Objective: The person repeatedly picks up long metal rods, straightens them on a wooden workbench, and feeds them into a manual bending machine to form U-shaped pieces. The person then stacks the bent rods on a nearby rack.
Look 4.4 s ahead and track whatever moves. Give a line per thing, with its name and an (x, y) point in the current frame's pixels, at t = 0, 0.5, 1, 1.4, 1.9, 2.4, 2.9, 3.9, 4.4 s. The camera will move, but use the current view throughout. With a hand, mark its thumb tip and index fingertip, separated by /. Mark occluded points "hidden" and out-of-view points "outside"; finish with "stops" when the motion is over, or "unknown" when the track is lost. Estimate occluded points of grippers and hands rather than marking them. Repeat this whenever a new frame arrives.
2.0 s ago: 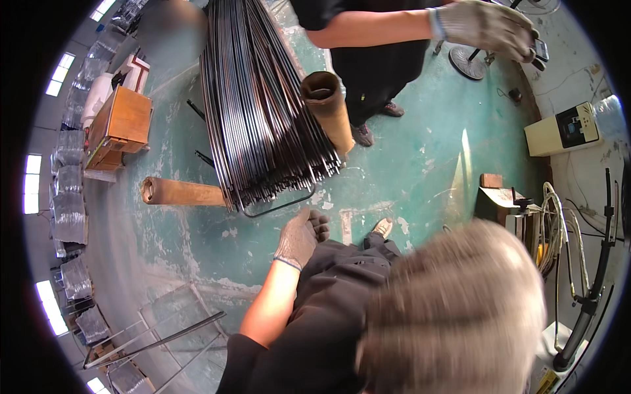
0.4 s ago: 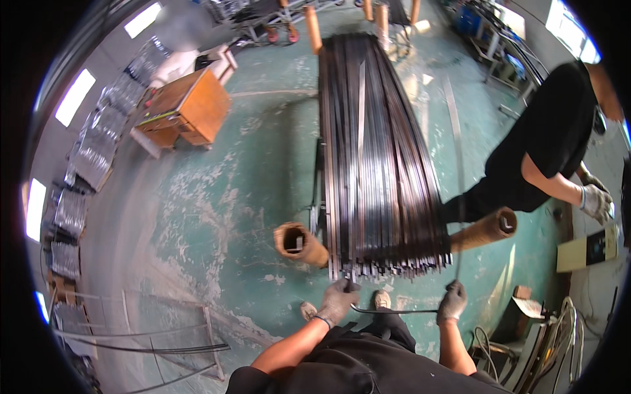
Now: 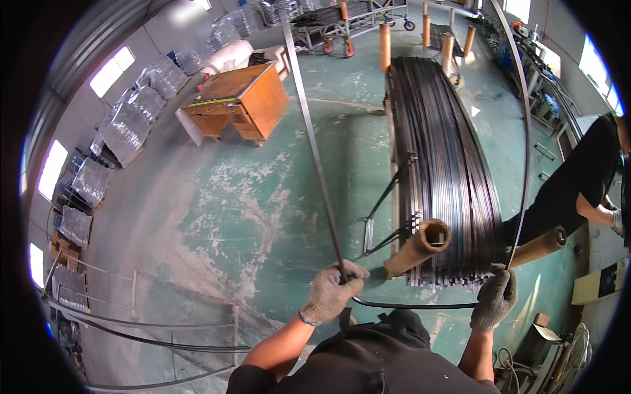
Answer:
U-shaped dark metal rod: (416, 306) (299, 245) (275, 161) (261, 118) (258, 95) (252, 92) (247, 91) (252, 90) (226, 72)
left hand: (360, 282)/(361, 278) (261, 232)/(261, 235) (245, 164)/(244, 167) (240, 125)/(240, 128) (240, 104)/(240, 107) (234, 104)/(233, 106) (237, 96)/(237, 96) (245, 96)/(245, 97) (231, 67)/(231, 70)
right hand: (504, 271)/(493, 267) (343, 191)/(343, 194) (299, 120)/(303, 125) (279, 88)/(282, 92) (265, 75)/(268, 78) (253, 78)/(255, 80) (253, 82)/(253, 82) (257, 82)/(258, 82) (239, 69)/(239, 72)

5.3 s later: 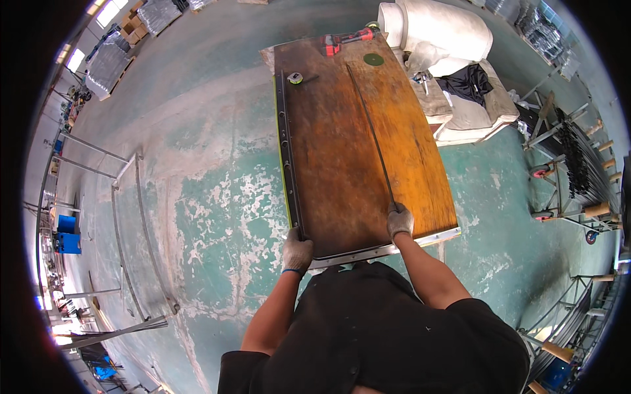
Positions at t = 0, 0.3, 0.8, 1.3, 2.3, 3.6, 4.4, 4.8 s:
U-shaped dark metal rod: (350, 252) (357, 252) (361, 242) (361, 250) (331, 264) (319, 283) (354, 248) (339, 272)
left hand: (304, 241)/(301, 228) (319, 245)/(319, 232) (327, 255)/(327, 249) (329, 260)/(327, 258) (313, 257)/(313, 252) (280, 265)/(276, 251) (309, 232)/(305, 225) (289, 273)/(286, 268)
right hand: (392, 203)/(393, 204) (394, 215)/(397, 211) (393, 218)/(399, 218) (393, 237)/(403, 232) (338, 271)/(342, 260) (364, 218)/(361, 222) (398, 212)/(398, 218) (374, 224)/(379, 226)

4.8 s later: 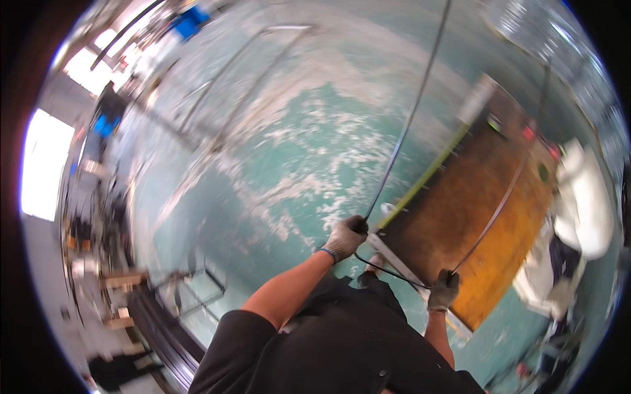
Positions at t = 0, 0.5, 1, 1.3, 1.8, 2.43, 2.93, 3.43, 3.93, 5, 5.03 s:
U-shaped dark metal rod: (392, 273) (266, 241) (182, 262) (168, 280) (170, 298) hidden hidden hidden hidden hidden hidden
small bundle of U-shaped metal rods: (202, 288) (202, 288) (202, 288) (202, 288) (202, 288) (203, 297) (196, 299) (152, 239) (121, 213) (96, 165) (95, 164)
left hand: (367, 235)/(367, 229) (228, 248)/(227, 245) (168, 280)/(171, 278) (162, 307)/(167, 305) (173, 321)/(178, 320) (173, 326)/(179, 329) (189, 306)/(193, 309) (128, 228)/(127, 227) (97, 199)/(98, 200) (78, 195)/(79, 192) (79, 194)/(80, 192)
right hand: (445, 270)/(444, 275) (281, 159)/(283, 170) (167, 215)/(171, 217) (144, 249)/(150, 249) (147, 280)/(149, 279) (148, 299)/(142, 293) (154, 284)/(152, 286) (108, 248)/(108, 249) (88, 213)/(82, 209) (91, 143)/(90, 142) (89, 143)/(89, 142)

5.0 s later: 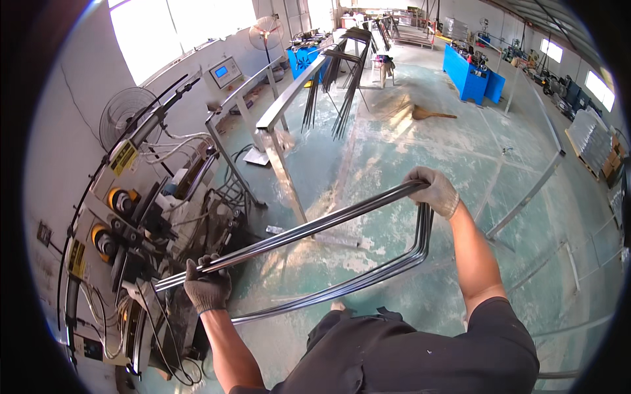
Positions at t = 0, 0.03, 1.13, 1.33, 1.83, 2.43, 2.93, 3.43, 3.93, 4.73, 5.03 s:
small bundle of U-shaped metal rods: (320, 229) (320, 217) (307, 91) (327, 76) (337, 66) (344, 56) (344, 45) (351, 44) stops
stack of U-shaped metal rods: (340, 59) (340, 59) (340, 59) (340, 59) (337, 64) (344, 52) (346, 44) (350, 40) stops
U-shaped dark metal rod: hidden hidden (327, 41) (327, 41) (329, 38) (344, 44) hidden hidden hidden hidden hidden
left hand: (188, 263)/(200, 264) (191, 249)/(201, 248) (285, 80)/(281, 80) (305, 76)/(297, 76) (327, 63)/(316, 59) (335, 53)/(326, 50) (337, 49)/(330, 47) (336, 52)/(331, 48) (330, 60)/(319, 57) (320, 76)/(307, 74) (320, 77)/(307, 74)
right hand: (411, 200)/(409, 188) (402, 183)/(400, 173) (299, 83)/(297, 83) (308, 74)/(305, 73) (335, 45)/(338, 45) (358, 52)/(358, 54) (349, 48)/(344, 42) (346, 45)/(344, 41) (340, 54)/(334, 53) (333, 54)/(329, 54) (333, 54)/(329, 54)

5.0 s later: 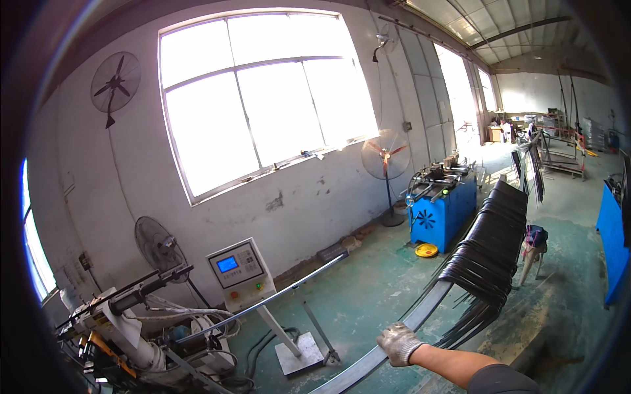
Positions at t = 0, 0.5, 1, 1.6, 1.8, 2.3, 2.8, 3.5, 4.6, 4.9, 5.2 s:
right hand: (392, 351)/(386, 344) (390, 351)/(385, 344) (391, 350)/(386, 343) (389, 348)/(381, 342) (389, 348)/(380, 339) (336, 389)/(329, 374) (327, 391)/(319, 382) outside unknown

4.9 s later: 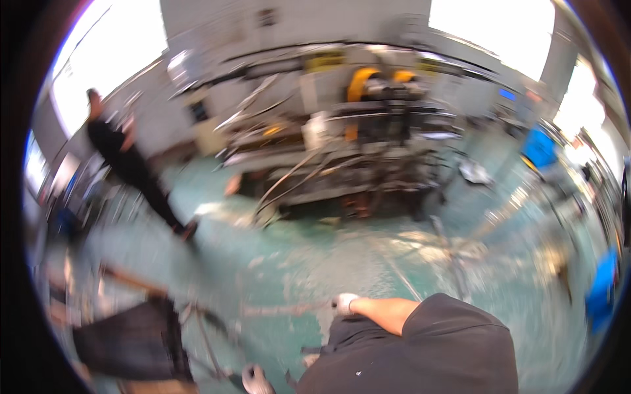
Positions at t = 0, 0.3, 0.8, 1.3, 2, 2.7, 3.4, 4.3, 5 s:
left hand: (259, 369)/(254, 367) (263, 350)/(264, 348) (234, 311)/(234, 309) (216, 238)/(218, 238) (230, 74)/(231, 67) (242, 58)/(238, 54) (239, 60)/(240, 58) stops
right hand: (335, 313)/(334, 307) (389, 335)/(388, 335) (309, 278)/(316, 274) (331, 330)/(334, 339) (338, 231)/(345, 237) (323, 187)/(331, 196) (321, 205)/(319, 216) stops

